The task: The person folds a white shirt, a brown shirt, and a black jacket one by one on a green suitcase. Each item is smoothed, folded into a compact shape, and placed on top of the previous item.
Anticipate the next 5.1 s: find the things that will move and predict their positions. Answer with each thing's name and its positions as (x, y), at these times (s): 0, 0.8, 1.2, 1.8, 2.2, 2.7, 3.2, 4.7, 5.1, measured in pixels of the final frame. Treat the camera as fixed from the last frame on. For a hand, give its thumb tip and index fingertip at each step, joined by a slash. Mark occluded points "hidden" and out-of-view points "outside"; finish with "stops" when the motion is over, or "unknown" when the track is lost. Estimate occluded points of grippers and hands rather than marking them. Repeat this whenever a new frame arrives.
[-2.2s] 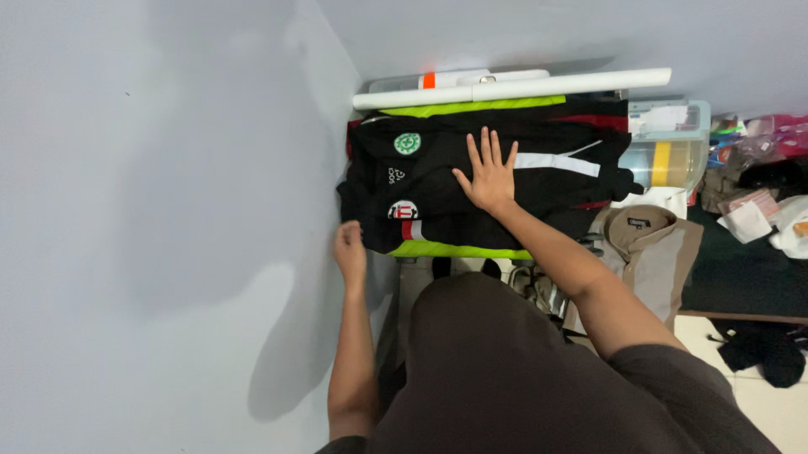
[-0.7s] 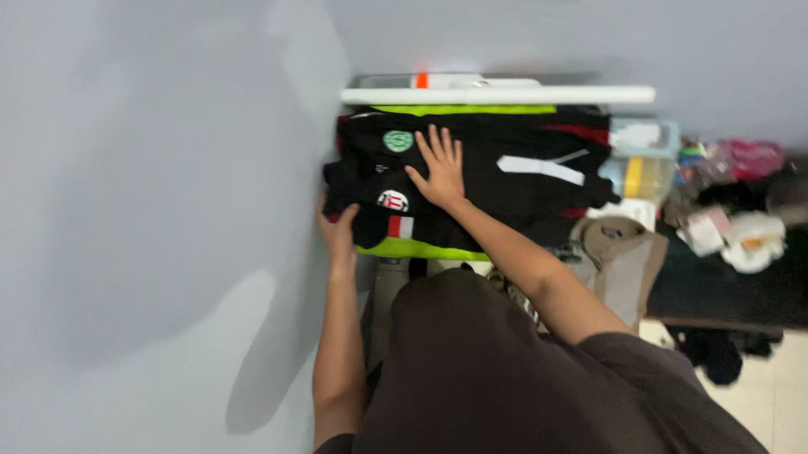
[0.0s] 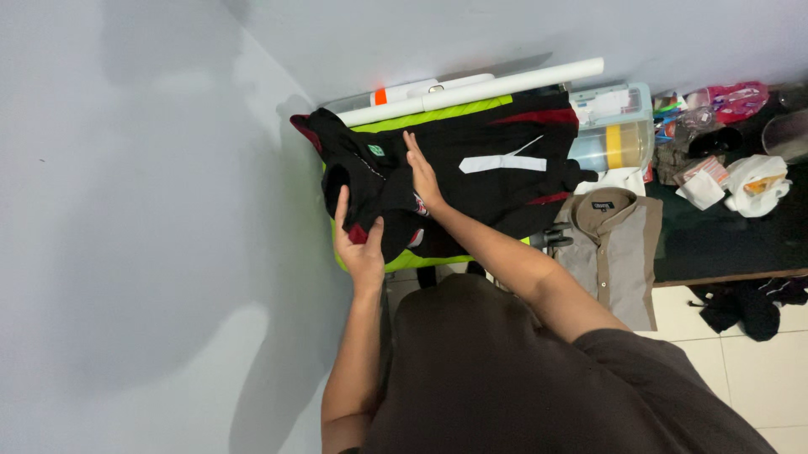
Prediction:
black jacket with red trim: (448, 177) (521, 168) (579, 194) (566, 206) (565, 207) (565, 209) (557, 204) (552, 207) (558, 198)
left hand: (382, 219)/(347, 187) (582, 232)/(600, 192) (630, 272)/(645, 228) (519, 149)/(512, 134) (518, 148)/(505, 140) (523, 165)/(501, 155) (517, 161)/(500, 149) (576, 133)/(579, 115) (572, 142)/(568, 119)
right hand: (410, 154)/(406, 135) (520, 198)/(503, 181) (568, 200)/(552, 182) (573, 200)/(561, 184) (578, 202)/(567, 187) (599, 201)/(587, 187) (597, 207)/(592, 198) (602, 232)/(597, 231) (591, 248)/(580, 258)

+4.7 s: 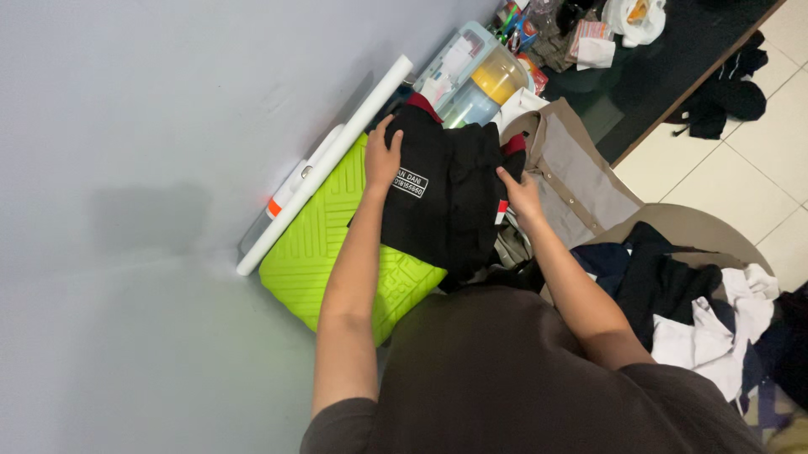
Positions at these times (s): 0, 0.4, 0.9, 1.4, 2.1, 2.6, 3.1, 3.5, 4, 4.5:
black jacket with red trim: (444, 192) (441, 184) (447, 175) (448, 175) (553, 198) (739, 227) (701, 157) (645, 157) stops
left hand: (400, 130)/(391, 114) (401, 142)/(383, 129) (400, 148)/(379, 149) (402, 140)/(391, 145) (571, 179)/(549, 184) (680, 211)/(681, 215) (617, 183)/(618, 183) (595, 190)/(581, 195) (578, 177)/(565, 184) (573, 177)/(570, 185)
right hand: (502, 170)/(501, 169) (506, 190)/(509, 202) (494, 201)/(489, 206) (490, 203)/(479, 205) (553, 229)/(532, 220) (752, 245)/(722, 224) (740, 173)/(723, 158) (683, 163)/(684, 134) (674, 140)/(671, 149) (679, 121)/(685, 104)

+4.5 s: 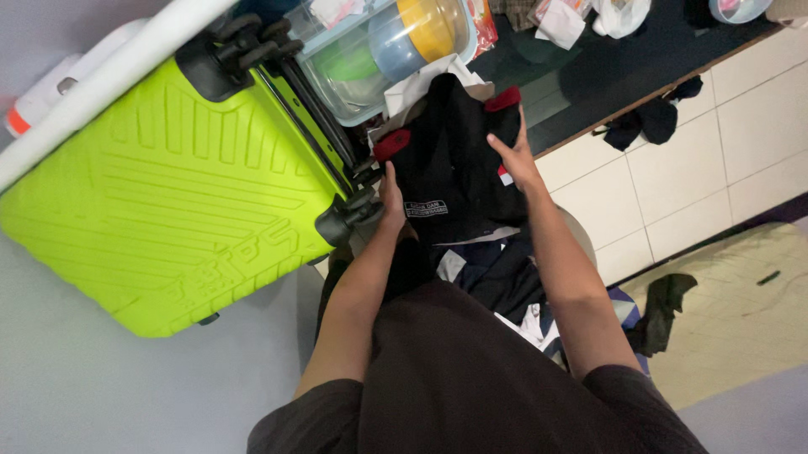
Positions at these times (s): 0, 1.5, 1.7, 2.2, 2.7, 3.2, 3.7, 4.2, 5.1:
black jacket with red trim: (452, 164) (437, 154) (445, 155) (525, 211) stops
white shirt: (533, 328) (533, 328) (533, 328) (533, 328) (533, 328) (566, 395) (570, 384) (508, 288) (359, 290)
left hand: (387, 162)/(391, 163) (438, 218)/(435, 196) (437, 222)/(436, 192) (466, 274)/(476, 265) (484, 337)/(508, 318) (489, 354)/(508, 337) (489, 339)/(491, 326) (527, 361)/(523, 353) (349, 426)/(359, 372)
right hand: (492, 137)/(508, 114) (474, 190)/(480, 175) (464, 219)/(469, 209) (476, 302)/(474, 294) (496, 386)/(499, 377) (527, 436)/(539, 446) (547, 428)/(553, 427) (469, 405)/(463, 385) (399, 333)/(396, 312)

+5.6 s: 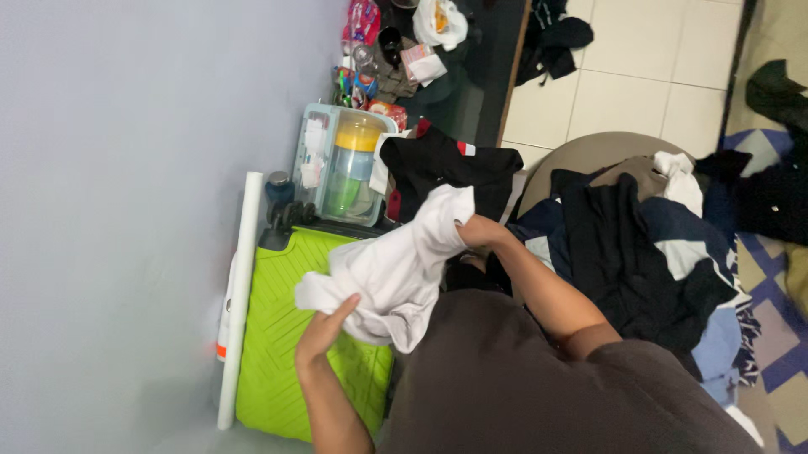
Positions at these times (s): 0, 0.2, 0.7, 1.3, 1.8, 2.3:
white shirt: (394, 271) (353, 279) (291, 244) (202, 322) (171, 356) (186, 352)
left hand: (355, 299)/(354, 283) (313, 322)/(308, 303) (287, 376)/(283, 358) (322, 415)/(338, 424) (202, 425)/(181, 424) (170, 453)/(149, 452)
right hand: (434, 231)/(425, 224) (401, 223)/(392, 217) (285, 193)/(272, 195) (190, 288)/(177, 291) (186, 315)/(168, 311) (153, 229)/(165, 245)

